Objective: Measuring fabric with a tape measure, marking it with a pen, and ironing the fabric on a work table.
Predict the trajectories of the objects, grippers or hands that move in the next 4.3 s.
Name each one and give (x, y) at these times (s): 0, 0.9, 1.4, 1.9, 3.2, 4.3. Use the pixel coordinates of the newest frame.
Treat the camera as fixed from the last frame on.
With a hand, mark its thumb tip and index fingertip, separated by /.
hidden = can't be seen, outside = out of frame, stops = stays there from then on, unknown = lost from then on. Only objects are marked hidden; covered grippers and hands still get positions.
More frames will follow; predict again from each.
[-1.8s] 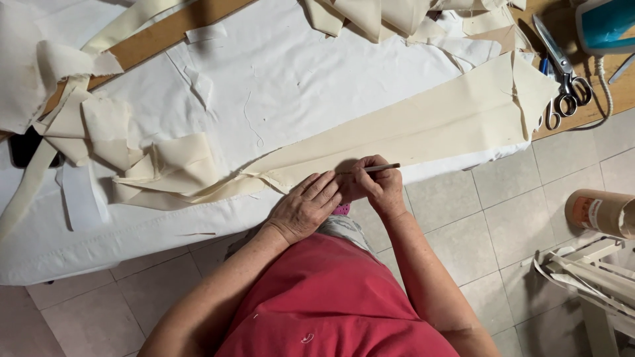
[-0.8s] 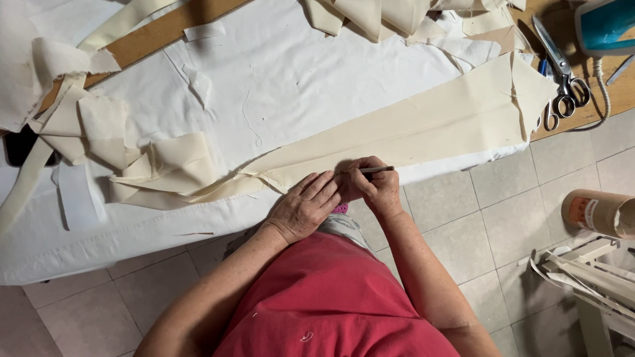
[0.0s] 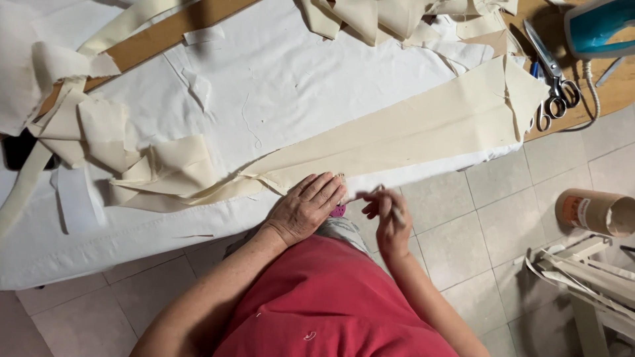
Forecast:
white marking pencil: (393, 208) (322, 239) (301, 231) (303, 229) (333, 190) (320, 187)
tape measure: (340, 180) (302, 203) (289, 195) (288, 192) (286, 191) hidden
left hand: (333, 202)/(343, 187) (291, 222)/(304, 206) (276, 217)/(289, 202) (276, 215)/(290, 200) (278, 214)/(285, 204) (280, 216)/(283, 211)
right hand: (382, 193)/(369, 193) (311, 230)/(320, 232) (291, 220)/(296, 226) (292, 219)/(298, 223) (314, 183)/(317, 184) (301, 182)/(304, 181)

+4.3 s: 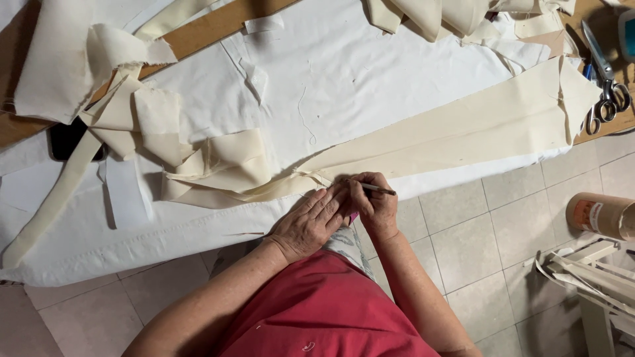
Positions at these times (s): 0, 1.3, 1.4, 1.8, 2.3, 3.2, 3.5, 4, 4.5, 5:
long tapered cream fabric piece: (449, 138) (449, 138) (449, 138) (449, 138) (460, 148) (290, 186) (339, 176) (342, 169) stops
white marking pencil: (373, 187) (382, 253) (389, 252) (430, 277) (439, 251) (509, 167) (474, 141) (466, 142) (467, 141) (466, 131)
tape measure: hidden (372, 249) (370, 242) (362, 235) (405, 226) (480, 145) (449, 118) (444, 112) (443, 113) (435, 111)
left hand: (339, 217)/(340, 211) (364, 243)/(373, 241) (359, 235)/(365, 226) (315, 210)/(319, 199) (378, 208)/(390, 180) (176, 189)/(166, 184) (423, 153)/(427, 128) (450, 158)/(447, 119) (436, 154)/(448, 118) (437, 165)/(438, 128)
right hand: (353, 181)/(355, 180) (350, 255)/(361, 231) (369, 254)/(373, 246) (413, 271)/(410, 265) (421, 244)/(419, 240) (489, 162)/(491, 157) (456, 133)/(461, 124) (453, 134)/(453, 125) (453, 134)/(454, 127) (456, 117)/(460, 119)

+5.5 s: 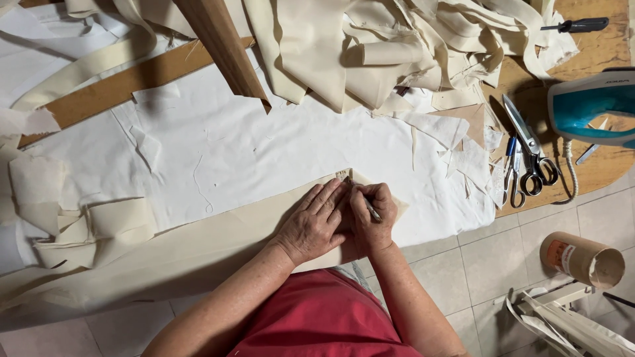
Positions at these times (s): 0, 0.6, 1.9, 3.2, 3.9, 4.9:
long tapered cream fabric piece: (230, 244) (230, 244) (201, 254) (205, 243) stops
white marking pencil: (367, 204) (368, 205) (322, 320) (288, 231) (287, 231) (314, 246)
tape measure: (342, 180) (343, 181) (287, 262) (259, 211) (258, 212) (259, 216)
left hand: (344, 235)/(337, 207) (344, 235)/(336, 210) (260, 272)/(261, 245) (253, 262)/(255, 246) (252, 260)/(252, 247) (261, 262)/(261, 238)
right hand: (359, 191)/(363, 194) (361, 193)/(364, 195) (299, 309)/(310, 301) (283, 221)/(287, 224) (281, 219)/(288, 223) (304, 222)/(310, 221)

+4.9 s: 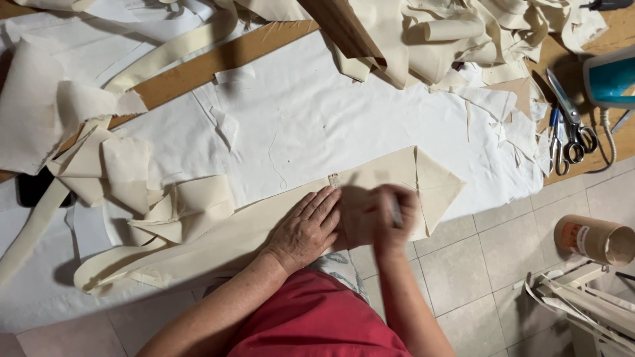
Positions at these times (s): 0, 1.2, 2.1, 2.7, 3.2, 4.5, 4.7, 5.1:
long tapered cream fabric piece: (286, 214) (414, 182) (405, 187) stops
white marking pencil: (395, 209) (605, 159) (444, 215) (437, 179) (434, 181) (447, 221) (442, 221) (426, 235)
tape measure: (335, 186) (455, 182) (420, 176) (415, 163) (414, 162) (418, 177) (416, 180) (391, 204)
left hand: (340, 230)/(340, 207) (447, 201)/(457, 174) (418, 205)/(428, 182) (412, 211)/(412, 192) (415, 209)/(413, 192) (420, 206)/(426, 182) (419, 206)/(424, 184) (397, 232)/(402, 199)
right hand: (383, 188)/(389, 187) (589, 149)/(611, 143) (429, 216)/(437, 204) (432, 169)/(435, 172) (426, 170)/(430, 171) (430, 212)/(441, 205) (426, 215)/(438, 205) (405, 231)/(414, 226)

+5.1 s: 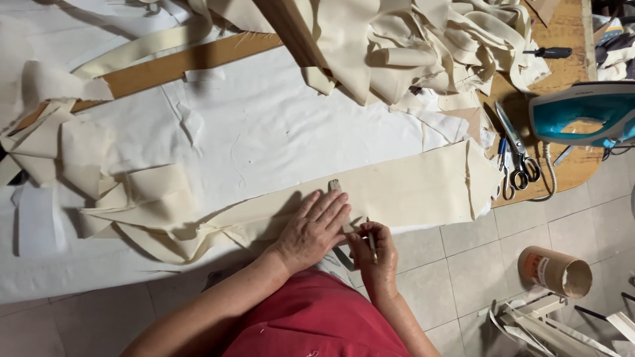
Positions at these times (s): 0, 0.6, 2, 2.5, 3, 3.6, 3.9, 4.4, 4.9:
white marking pencil: (372, 241) (344, 244) (337, 209) (339, 266) (311, 275) (278, 281) (273, 276) (276, 229) (271, 229)
tape measure: (342, 208) (315, 204) (313, 189) (317, 212) (282, 223) (245, 224) (244, 221) (244, 208) (242, 207)
left hand: (347, 236)/(351, 204) (319, 240)/(318, 209) (310, 234)/(306, 224) (316, 239)/(319, 208) (285, 252)/(282, 218) (254, 263)/(243, 227) (237, 255)/(245, 227) (246, 259)/(237, 242) (245, 257)/(236, 243)
right hand: (353, 235)/(363, 232) (326, 238)/(337, 231) (328, 194)/(333, 199) (320, 257)/(333, 250) (298, 274)/(300, 263) (264, 283)/(262, 273) (264, 273)/(263, 266) (265, 214)/(273, 220) (257, 214)/(265, 216)

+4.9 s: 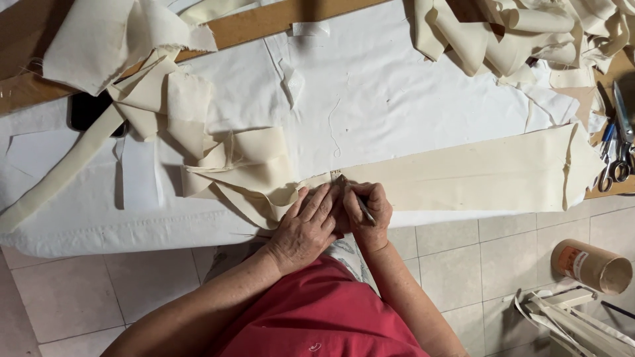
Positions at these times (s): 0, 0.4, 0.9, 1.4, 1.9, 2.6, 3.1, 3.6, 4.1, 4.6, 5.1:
white marking pencil: (362, 204) (360, 204) (357, 205) (367, 248) (360, 253) (375, 264) (355, 268) (349, 262) (341, 238) (334, 216) (333, 213)
tape measure: (336, 179) (336, 179) (334, 177) (339, 200) (334, 200) (337, 208) (315, 217) (312, 213) (310, 209) (306, 187) (306, 184)
left hand: (338, 231)/(330, 216) (336, 228)/(330, 215) (336, 227)/(332, 212) (333, 232)/(341, 199) (335, 236)/(340, 201) (310, 230)/(304, 195) (308, 226)/(302, 195) (314, 226)/(307, 195) (311, 221)/(306, 192) (294, 216)/(294, 205) (294, 214)/(295, 206)
right hand: (348, 188)/(356, 191) (350, 186)/(356, 190) (345, 187)/(353, 192) (348, 253)/(356, 242) (337, 247)/(356, 247) (350, 256)/(367, 254) (331, 264)/(343, 262) (328, 260)/(339, 257) (324, 259)/(328, 252) (326, 199)/(332, 206) (320, 198)/(328, 203)

